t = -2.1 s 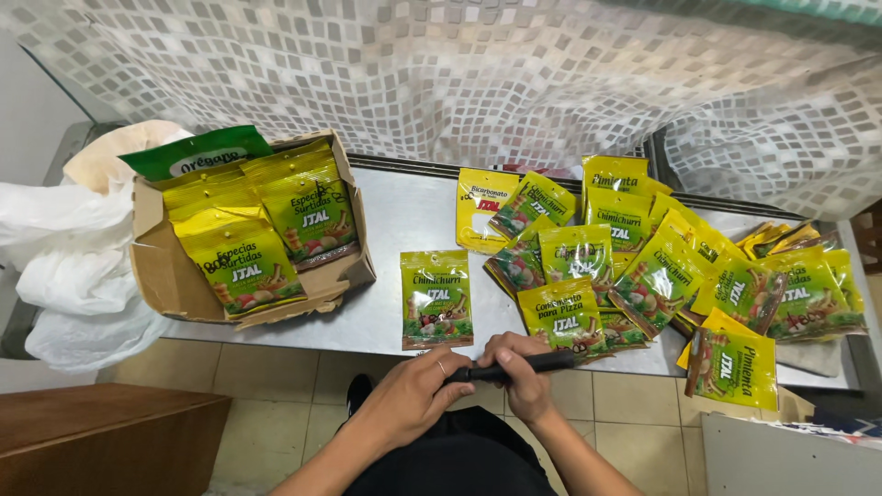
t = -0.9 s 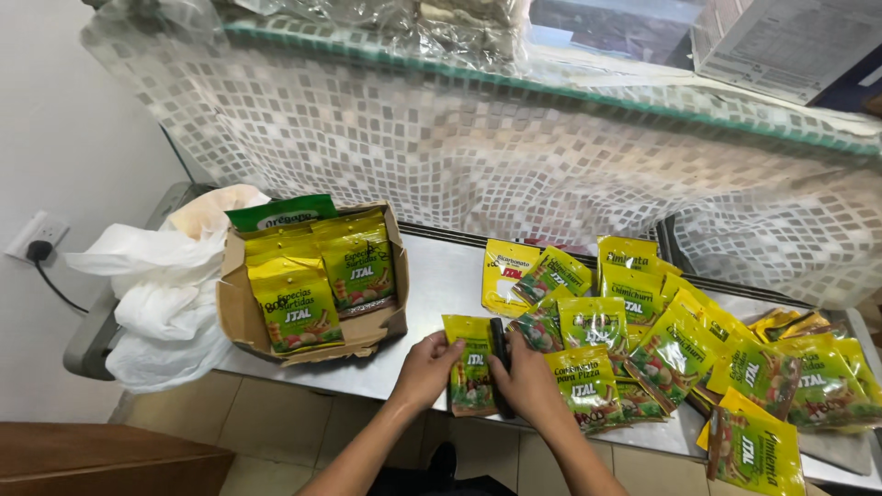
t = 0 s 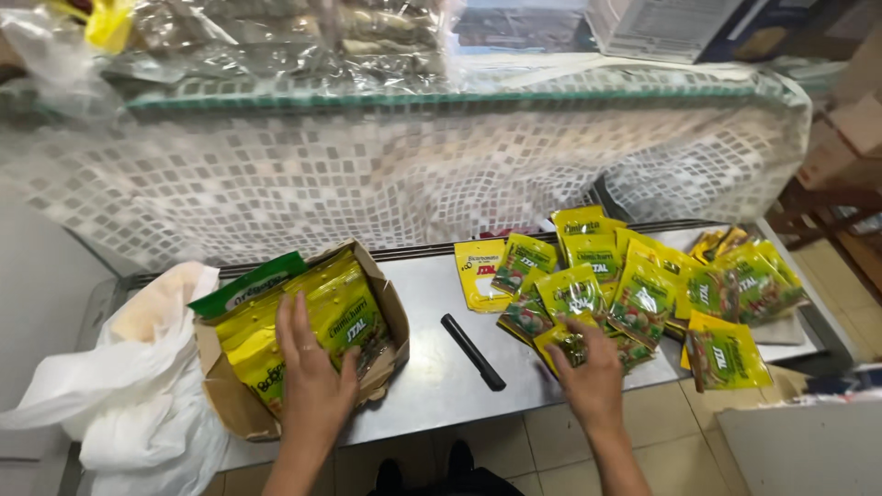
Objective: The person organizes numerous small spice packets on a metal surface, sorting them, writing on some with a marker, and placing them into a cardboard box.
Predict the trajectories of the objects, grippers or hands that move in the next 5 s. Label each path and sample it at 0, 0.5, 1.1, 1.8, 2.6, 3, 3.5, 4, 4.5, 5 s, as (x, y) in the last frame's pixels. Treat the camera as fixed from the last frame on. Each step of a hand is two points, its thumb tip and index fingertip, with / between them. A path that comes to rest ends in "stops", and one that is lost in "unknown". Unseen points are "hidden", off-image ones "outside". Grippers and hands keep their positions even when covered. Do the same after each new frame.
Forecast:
cardboard box of spice packets: (300, 344) (302, 339) (311, 338) (299, 338) (388, 331) (402, 335) (407, 334) (401, 334) (380, 333) (387, 335)
green chimichurri packet: (346, 317) (457, 311) stops
green pizza seasoning packet: (566, 344) (583, 361) (354, 341) (441, 346) (441, 346) (441, 346) hidden hidden hidden hidden
green spice packet with handwritten price: (571, 295) (571, 295) (571, 295) (577, 294) (564, 305) (590, 300) (452, 339) (377, 358) stops
left hand: (357, 364)/(307, 310) (376, 390)/(374, 389) (376, 401)/(367, 396) (374, 402)/(374, 386) (452, 406)/(439, 389) (461, 408)/(449, 390) (449, 411)/(442, 384) (422, 417)/(427, 386) (416, 418)/(418, 382) (435, 409)/(432, 372)
right hand: (561, 356)/(606, 317) (613, 362)/(620, 365) (367, 337)/(368, 324) (579, 318)/(592, 301) (574, 318)/(586, 262) (610, 274)/(612, 264) (478, 328)/(478, 319) (492, 304)/(486, 303) (662, 288)/(694, 314) (660, 319)/(682, 300)

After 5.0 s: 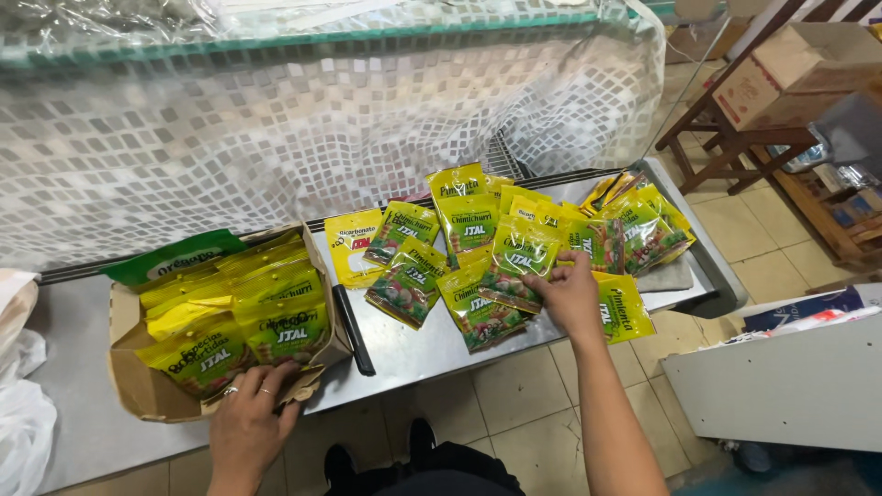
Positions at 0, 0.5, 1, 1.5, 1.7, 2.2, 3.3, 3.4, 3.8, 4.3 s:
black marker: (353, 331) (353, 331) (353, 331) (353, 331) (353, 331) (400, 406) (404, 352) (404, 339) (372, 339) (385, 344)
black marker cap: (300, 302) (300, 302) (300, 302) (300, 302) (300, 302) (352, 412) (303, 365) (303, 369) (340, 386) (347, 389)
cardboard box of spice packets: (229, 328) (195, 341) (113, 361) (122, 364) stops
green chimichurri packet: (522, 262) (401, 344) (334, 343) (348, 342) (348, 342) (348, 342) (355, 337) (351, 340) (335, 343) (335, 343)
left hand: (302, 399)/(295, 360) (245, 414)/(251, 380) (254, 421)/(208, 401) (356, 406)/(346, 369) (317, 385)/(313, 358) (383, 427)/(382, 398) (348, 382)/(320, 369) (342, 377)/(317, 374) (358, 393)/(355, 366) (356, 399)/(359, 437)
right hand: (531, 278)/(559, 256) (409, 357)/(415, 336) (361, 355)/(369, 319) (438, 364)/(433, 359) (434, 369)/(430, 362) (378, 394)/(392, 407) (382, 349)/(379, 343) (389, 341)/(384, 339) (373, 350)/(365, 340) (374, 374)/(375, 393)

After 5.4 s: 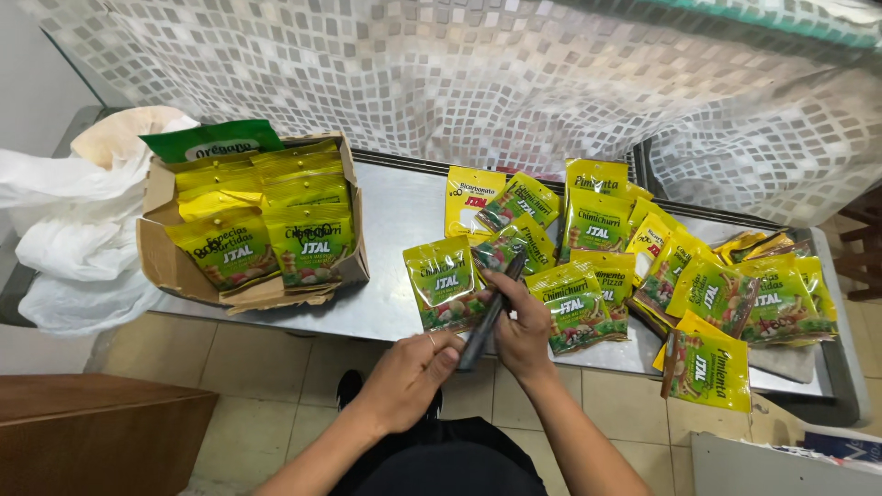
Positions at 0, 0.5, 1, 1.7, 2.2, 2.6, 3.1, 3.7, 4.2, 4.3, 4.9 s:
black marker: (492, 311) (512, 327) (501, 325) (507, 325) (512, 323) (495, 333) (492, 333) (498, 351) (516, 297) (528, 305) (608, 347)
black marker cap: (471, 353) (550, 349) (536, 341) (541, 339) (546, 341) (530, 348) (526, 343) (503, 387) (475, 302) (488, 329) (561, 354)
green chimichurri packet: (445, 282) (440, 278) (441, 278) (440, 278) (440, 279) (440, 277) (439, 278) (424, 265) (415, 259) (397, 248) (404, 243)
green spice packet with vegetable print: (514, 248) (514, 248) (514, 248) (514, 248) (514, 248) (514, 248) (514, 248) (514, 248) (514, 248) (514, 248) (532, 251)
left hand: (449, 333)/(452, 331) (452, 327)/(439, 280) (451, 329)/(436, 278) (454, 327)/(433, 276) (455, 327)/(433, 276) (447, 331)/(433, 276) (444, 334)/(431, 278) (419, 323)/(409, 303) (449, 338)/(441, 296) (443, 330)/(432, 290) (500, 266)/(483, 227)
right hand: (483, 295)/(499, 267) (463, 319)/(464, 303) (456, 319)/(454, 306) (469, 312)/(468, 303) (473, 309)/(472, 300) (452, 320)/(448, 308) (449, 329)/(450, 320) (483, 316)/(483, 295) (519, 307)/(510, 287) (535, 309)/(532, 290) (598, 334)/(618, 323)

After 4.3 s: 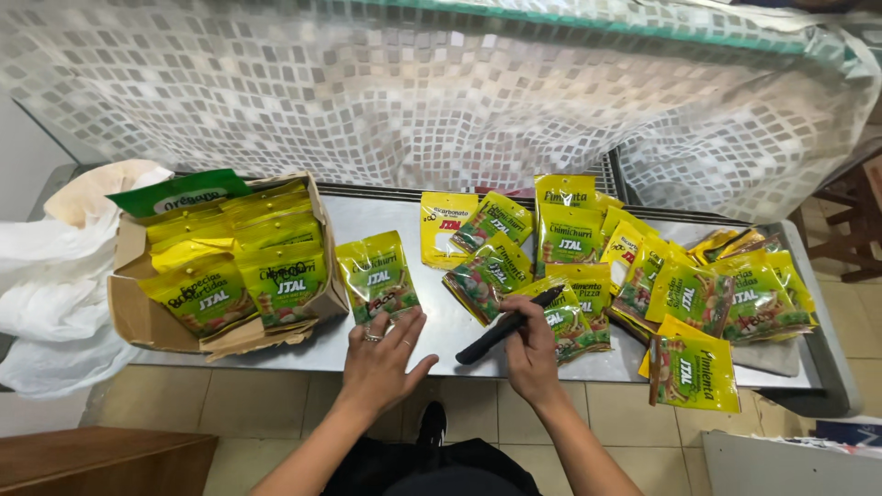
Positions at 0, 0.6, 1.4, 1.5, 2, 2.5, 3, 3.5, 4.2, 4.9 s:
black marker: (510, 324) (591, 360) (572, 393) (596, 384) (562, 382) (634, 366) (612, 359) (618, 357) (617, 366) (633, 386)
black marker cap: (473, 351) (546, 370) (553, 417) (564, 405) (526, 402) (681, 391) (650, 375) (660, 372) (658, 385) (676, 416)
green chimichurri packet: (557, 321) (557, 321) (508, 336) (504, 338) (471, 317) (478, 309) stops
green pizza seasoning packet: (584, 296) (584, 296) (584, 296) (583, 308) (551, 312) (557, 311) (560, 306) (559, 309) (559, 307) (550, 309)
green spice packet with vegetable print: (488, 277) (502, 273) (472, 264) stops
left hand: (429, 355)/(415, 317) (482, 287)/(463, 249) (493, 386)/(494, 356) (491, 394)/(486, 352) (462, 372)/(459, 334) (538, 417)/(557, 357) (534, 410)/(557, 354) (533, 412)/(557, 356) (532, 408)/(558, 355) (504, 403)/(532, 352)
right hand: (517, 328)/(511, 310) (581, 347)/(600, 335) (587, 369)/(594, 352) (598, 355)/(612, 341) (565, 370)/(574, 351) (587, 347)/(582, 339) (579, 344)/(572, 337) (584, 341)/(580, 337) (572, 345)/(570, 336) (587, 365)/(586, 353)

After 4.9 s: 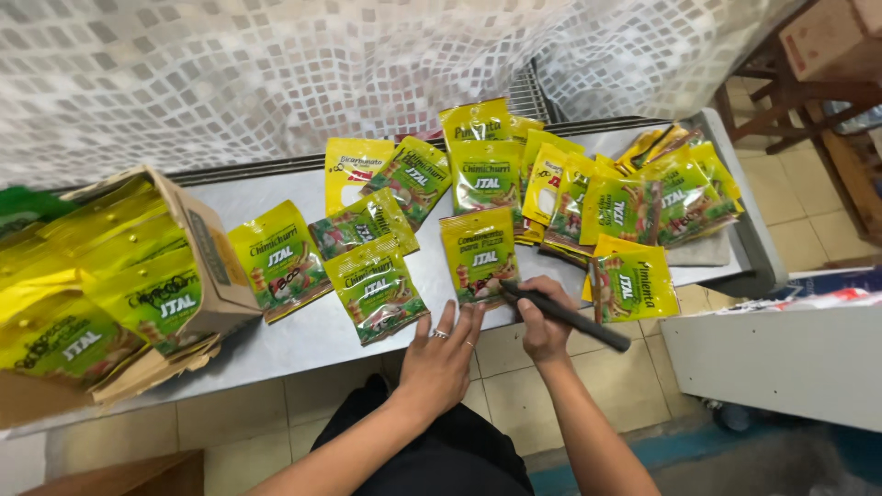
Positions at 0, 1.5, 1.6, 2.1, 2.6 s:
black marker: (568, 318) (818, 364) (804, 344) (649, 233) (654, 240)
black marker cap: (612, 339) (800, 405) (789, 386) (625, 271) (631, 279)
green pizza seasoning packet: (481, 255) (364, 246) stops
green pimienta packet: (634, 282) (727, 307) (706, 297) (604, 212) (593, 225)
yellow pimentón packet with red pepper: hidden (605, 278) (562, 279) (480, 258) (475, 272)
left hand: (450, 362)/(465, 307) (566, 265)/(564, 260) (535, 249)/(534, 251) (500, 291)/(456, 247) (503, 317)/(475, 273)
right hand: (521, 308)/(519, 295) (763, 310)/(840, 320) (738, 280)/(804, 284) (627, 217)/(651, 205) (614, 236)/(668, 211)

